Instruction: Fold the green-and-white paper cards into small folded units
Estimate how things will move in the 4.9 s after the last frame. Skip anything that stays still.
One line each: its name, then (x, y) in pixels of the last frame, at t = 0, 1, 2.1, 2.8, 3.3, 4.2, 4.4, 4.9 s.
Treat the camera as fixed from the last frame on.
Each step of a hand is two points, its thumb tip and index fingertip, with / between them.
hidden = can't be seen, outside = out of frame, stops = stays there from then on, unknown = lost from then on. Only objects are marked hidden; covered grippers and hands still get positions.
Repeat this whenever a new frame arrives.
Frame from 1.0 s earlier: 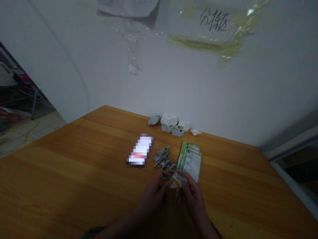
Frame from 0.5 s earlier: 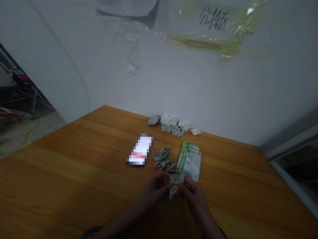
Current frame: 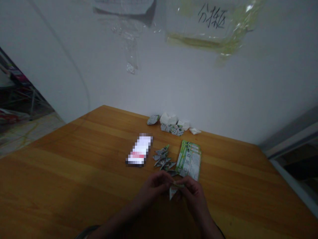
folded green-and-white paper card: (174, 189) (174, 184) (173, 180) (177, 187) (176, 184) (175, 186) (174, 186) (177, 183)
left hand: (173, 184)/(172, 181) (174, 186)/(176, 189) (174, 183)/(166, 181) (174, 185)/(179, 177) (176, 194)/(178, 184) (174, 186)/(180, 181) (174, 184)/(178, 181) (174, 188)/(181, 181)
right hand: (179, 186)/(178, 186) (177, 183)/(176, 183) (177, 185)/(180, 181) (178, 182)/(171, 178) (179, 181)/(171, 176) (176, 186)/(174, 175) (175, 187)/(172, 175) (182, 183)/(175, 175)

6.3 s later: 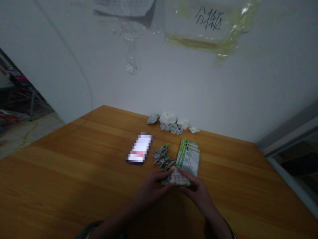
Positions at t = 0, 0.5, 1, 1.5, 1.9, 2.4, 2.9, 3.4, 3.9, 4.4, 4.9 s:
folded green-and-white paper card: (176, 178) (177, 179) (177, 179) (178, 178) (177, 178) (175, 181) (175, 179) (179, 182) (175, 191) (170, 181) (174, 180)
left hand: (172, 185)/(172, 170) (173, 185)/(177, 174) (174, 191)/(176, 173) (174, 183)/(177, 180) (173, 178)/(173, 170) (172, 177)/(172, 172) (173, 185)/(174, 174) (173, 188)/(181, 180) unknown
right hand: (180, 188)/(179, 170) (179, 186)/(177, 174) (179, 188)/(179, 181) (181, 181)/(181, 183) (179, 178)/(180, 176) (177, 180)/(177, 171) (176, 187)/(175, 177) (179, 184)/(179, 184) (178, 182)/(181, 186) (171, 188)/(173, 170) (181, 182)/(176, 179)

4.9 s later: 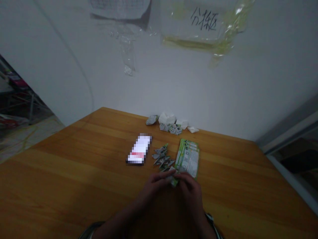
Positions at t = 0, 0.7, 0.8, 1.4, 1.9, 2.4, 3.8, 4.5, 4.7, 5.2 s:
folded green-and-white paper card: (173, 179) (173, 177) (175, 179) (176, 180) (177, 189) (169, 186) (176, 183) (174, 184) (173, 183) (170, 188)
left hand: (171, 181)/(175, 172) (173, 181)/(175, 170) (174, 184)/(176, 172) (174, 188)/(178, 172) (176, 187)/(179, 172) (172, 177)/(168, 184) (173, 183)/(175, 185) (173, 177)/(175, 178) (171, 176)/(174, 178) (172, 176)/(169, 185)
right hand: (180, 181)/(175, 179) (178, 182)/(178, 180) (181, 182)/(179, 184) (177, 179)/(180, 174) (177, 179)/(175, 177) (171, 184)/(170, 186) (181, 183)/(181, 186) (180, 178)/(179, 176) (178, 178)/(176, 175) (172, 180)/(170, 181)

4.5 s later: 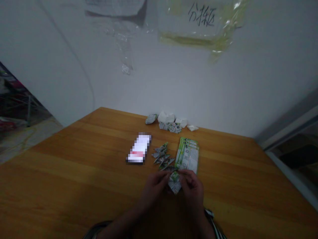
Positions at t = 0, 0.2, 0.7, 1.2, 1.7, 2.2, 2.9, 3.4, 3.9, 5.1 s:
folded green-and-white paper card: (174, 182) (174, 181) (170, 186) (169, 185) (169, 186) (172, 182) (177, 184) (174, 181) (176, 178) (175, 185)
left hand: (173, 175)/(175, 176) (172, 174)/(174, 176) (172, 174)/(170, 183) (169, 172)/(167, 181) (168, 174)/(169, 182) (169, 172)/(169, 180) (173, 186)/(179, 177) (171, 181)/(172, 180) (170, 182)/(171, 178) (178, 185)/(185, 179)
right hand: (180, 176)/(179, 173) (178, 176)/(176, 173) (173, 178)/(170, 179) (173, 184)/(169, 182) (177, 183)/(173, 188) (173, 181)/(171, 180) (178, 184)/(175, 178) (180, 184)/(176, 179) (182, 183)/(181, 180) (176, 176)/(175, 172)

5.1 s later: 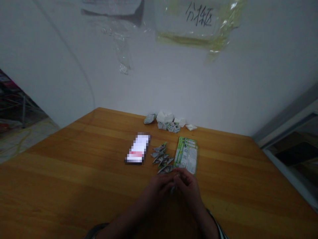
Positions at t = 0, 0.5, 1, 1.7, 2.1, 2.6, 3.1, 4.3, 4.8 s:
folded green-and-white paper card: (174, 185) (171, 179) (171, 174) (170, 178) (170, 177) (172, 176) (172, 180) (171, 181) (154, 175)
left hand: (176, 184)/(184, 178) (171, 186)/(177, 176) (171, 177)/(174, 166) (171, 177)/(173, 178) (171, 179)/(174, 181) (166, 172)/(167, 174) (168, 185)/(171, 184) unknown
right hand: (175, 176)/(174, 171) (172, 184)/(168, 170) (179, 180)/(173, 178) (172, 180)/(172, 175) (173, 180)/(169, 177) (183, 175)/(183, 177) (178, 188)/(176, 179) (175, 182)/(174, 176) (185, 176)/(178, 176)

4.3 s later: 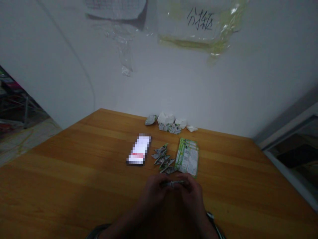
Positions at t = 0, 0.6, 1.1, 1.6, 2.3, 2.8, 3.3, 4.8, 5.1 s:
folded green-and-white paper card: (173, 183) (157, 187) (166, 221) (162, 184) (166, 183) (158, 183) stops
flat green-and-white paper card: (189, 161) (189, 161) (189, 161) (189, 161) (187, 162) (186, 163) (172, 172) (178, 171) (178, 171)
right hand: (176, 184)/(176, 178) (187, 178)/(180, 178) (170, 177)/(165, 167) (184, 173)/(185, 160) (182, 173)/(181, 164) (188, 170)/(181, 172) (170, 184)/(161, 182) (184, 172)/(183, 178) (184, 173)/(182, 178)

